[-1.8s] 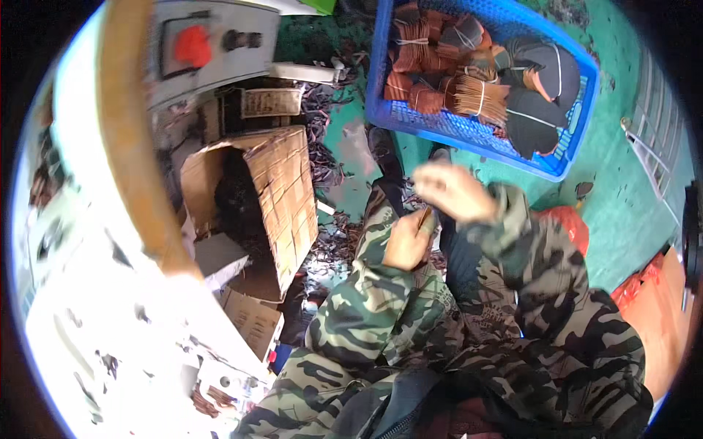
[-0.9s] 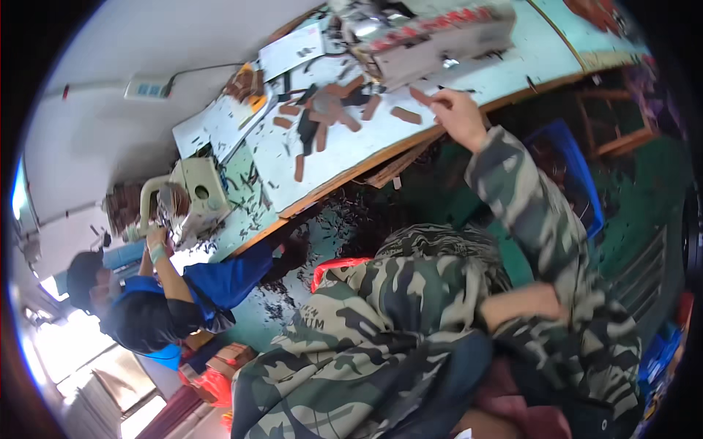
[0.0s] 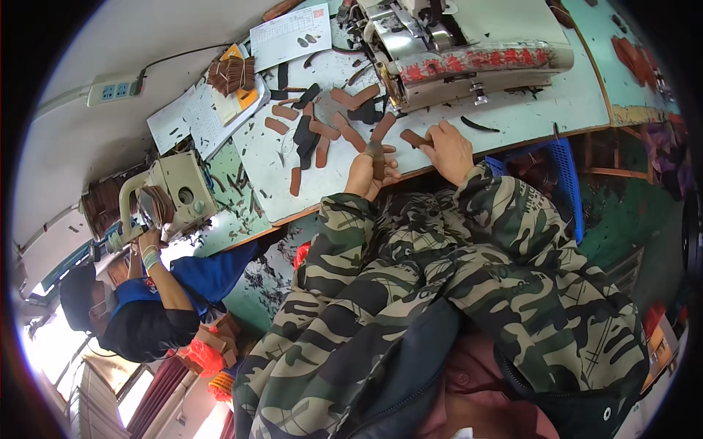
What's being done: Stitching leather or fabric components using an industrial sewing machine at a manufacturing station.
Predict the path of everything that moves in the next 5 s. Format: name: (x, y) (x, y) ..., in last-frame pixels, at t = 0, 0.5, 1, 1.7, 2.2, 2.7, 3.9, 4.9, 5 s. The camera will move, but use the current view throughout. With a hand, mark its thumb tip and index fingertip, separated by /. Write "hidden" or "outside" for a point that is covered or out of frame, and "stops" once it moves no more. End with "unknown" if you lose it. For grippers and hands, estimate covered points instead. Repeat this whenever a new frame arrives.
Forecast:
stack of brown leather strips: (378, 164) (339, 135) (300, 172) (293, 136) (286, 158) (291, 156) (297, 153) (305, 156) (303, 154)
left hand: (371, 142)/(389, 149) (356, 139)/(349, 137) (306, 178)/(316, 177) (295, 122)/(296, 121) (284, 137)/(297, 148) (300, 155)/(304, 154) (302, 151)/(311, 143) (310, 150)/(318, 149) (312, 152)/(318, 152)
right hand: (427, 145)/(433, 138) (401, 155)/(410, 147) (297, 144)/(300, 136) (309, 114)/(318, 112) (301, 139)/(303, 132) (319, 146)/(326, 139) (331, 127)/(336, 119) (317, 139)/(316, 133) (331, 130)/(329, 121)

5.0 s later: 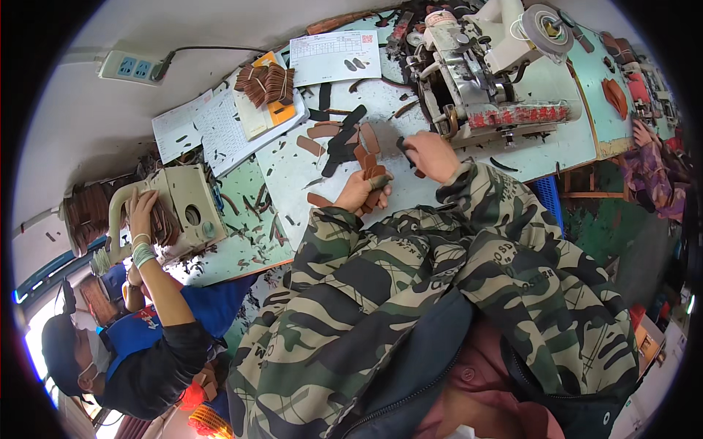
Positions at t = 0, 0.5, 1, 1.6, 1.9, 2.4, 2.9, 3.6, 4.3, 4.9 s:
stack of brown leather strips: (373, 179) (364, 177) (376, 178) (405, 182) (388, 196) (488, 130) (576, 81) (568, 88) (466, 110) (466, 110)
black leather strip: (405, 150) (393, 160) (387, 178) hidden hidden hidden hidden hidden hidden hidden
left hand: (387, 178)/(388, 179) (375, 176)/(374, 183) (382, 159)/(392, 167) (418, 170)/(420, 174) (405, 190)/(405, 191) (533, 129)/(528, 127) (612, 107)/(594, 86) (592, 99)/(584, 60) (494, 37)/(487, 20) (477, 33)/(470, 21)
right hand: (405, 158)/(402, 149) (403, 161)/(408, 154) (397, 175)/(394, 165) (426, 190)/(426, 184) (436, 169)/(436, 168) (519, 151)/(516, 149) (604, 108)/(599, 99) (593, 100)/(594, 88) (510, 111)/(509, 98) (503, 110)/(504, 100)

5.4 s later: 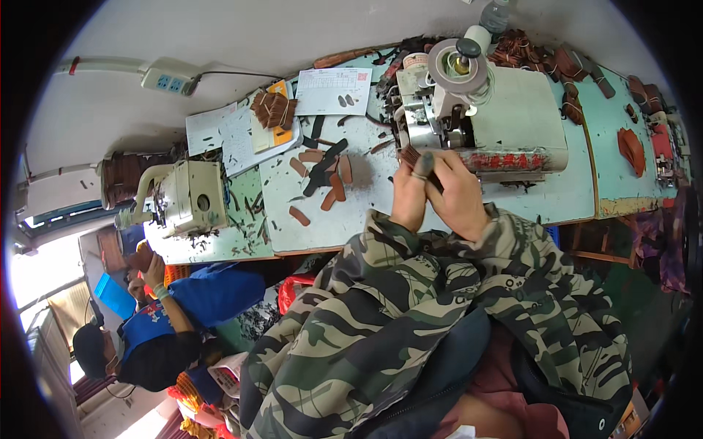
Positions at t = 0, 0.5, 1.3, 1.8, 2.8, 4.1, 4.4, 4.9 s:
stack of brown leather strips: (421, 167) (438, 165) (447, 171) (436, 158) (441, 176) (443, 143) (441, 143) (467, 140)
left hand: (425, 158)/(431, 160) (444, 175)/(443, 161) (454, 172)/(456, 160) (442, 129)/(450, 144) (457, 148)/(459, 163) (434, 119)/(438, 129) (429, 117)/(437, 129) (430, 123)/(433, 134)
right hand: (428, 179)/(429, 157) (459, 171)/(464, 150) (469, 169)/(467, 159) (458, 143)/(458, 146) (466, 165)/(462, 171) (491, 137)/(486, 130) (487, 134)/(482, 126) (488, 128)/(485, 120)

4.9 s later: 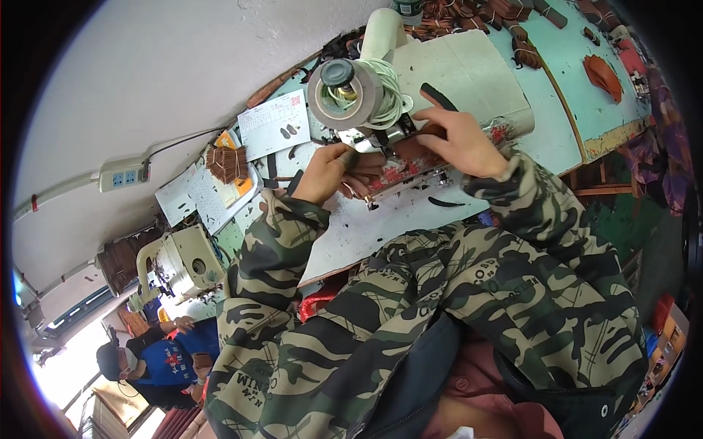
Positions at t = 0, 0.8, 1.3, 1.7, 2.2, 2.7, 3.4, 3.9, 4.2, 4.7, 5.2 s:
stack of brown leather strips: (411, 147) (416, 140) (427, 134) (467, 89) (484, 99) (477, 144) (408, 181) (374, 182) (382, 164) (397, 195) (377, 167)
left hand: (357, 153)/(367, 161) (353, 154)/(364, 157) (386, 169)/(388, 168) (469, 149)/(475, 124) (475, 107)/(478, 67) (471, 139)/(468, 138) (383, 179)/(407, 175) (359, 163)/(372, 175) (367, 145)/(377, 163) (387, 178)/(396, 197) (363, 149)/(376, 161)
right hand: (423, 138)/(419, 128) (424, 139)/(419, 129) (435, 136)/(430, 122) (475, 97)/(477, 84) (499, 109)/(501, 103) (486, 148)/(483, 123) (414, 173)/(410, 170) (397, 166)/(405, 167) (407, 143)/(409, 135) (409, 179)/(411, 178) (401, 140)/(403, 132)

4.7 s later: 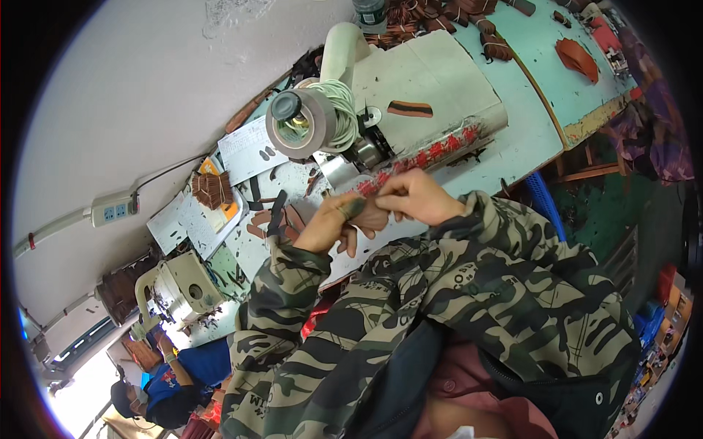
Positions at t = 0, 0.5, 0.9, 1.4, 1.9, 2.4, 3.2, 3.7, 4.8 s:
stack of brown leather strips: (371, 214) (352, 186) (337, 185) (360, 182) (339, 181) (371, 171) (392, 156) (407, 110) (415, 132)
left hand: (360, 198)/(371, 215) (335, 171)/(349, 181) (328, 175)/(343, 180) (334, 172)/(350, 176) (326, 175)/(339, 177) (335, 172)/(350, 175) (331, 175)/(342, 178) (351, 173)/(358, 185) (286, 271)/(281, 270)
right hand: (381, 197)/(384, 195) (371, 159)/(372, 150) (383, 166)/(381, 155) (386, 166)/(380, 156) (390, 162)/(386, 150) (382, 166)/(376, 152) (399, 162)/(392, 149) (413, 132)/(410, 115) (294, 270)/(293, 265)

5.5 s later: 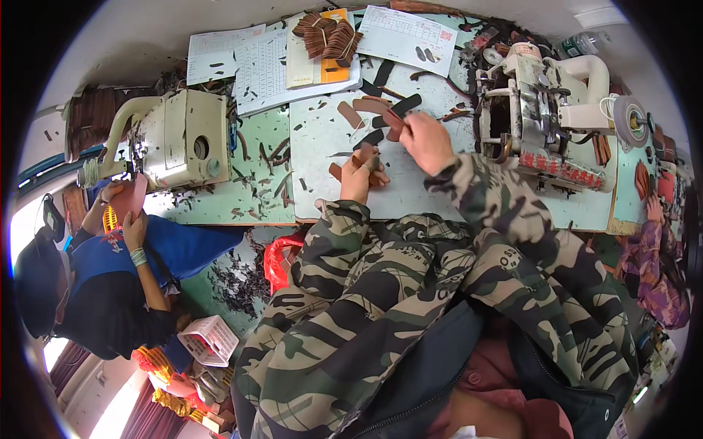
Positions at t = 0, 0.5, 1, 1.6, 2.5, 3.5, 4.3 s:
small stack of leather strips: (366, 160) (367, 156) (379, 145) (391, 161) (338, 134) (347, 132) (334, 134)
black leather strip: hidden (393, 122) (418, 121) (418, 121) hidden hidden hidden
left hand: (375, 155)/(379, 154) (376, 157)/(373, 156) (395, 151)/(386, 145) (392, 137)/(405, 156) (354, 127)/(353, 134) (349, 117)/(364, 125) (345, 128)/(350, 135)
right hand: (399, 137)/(404, 133) (405, 134)/(399, 129) (401, 147)/(400, 135) (405, 157)/(403, 143) (371, 78)/(383, 75) (388, 127)/(396, 124) (357, 141)/(357, 134)

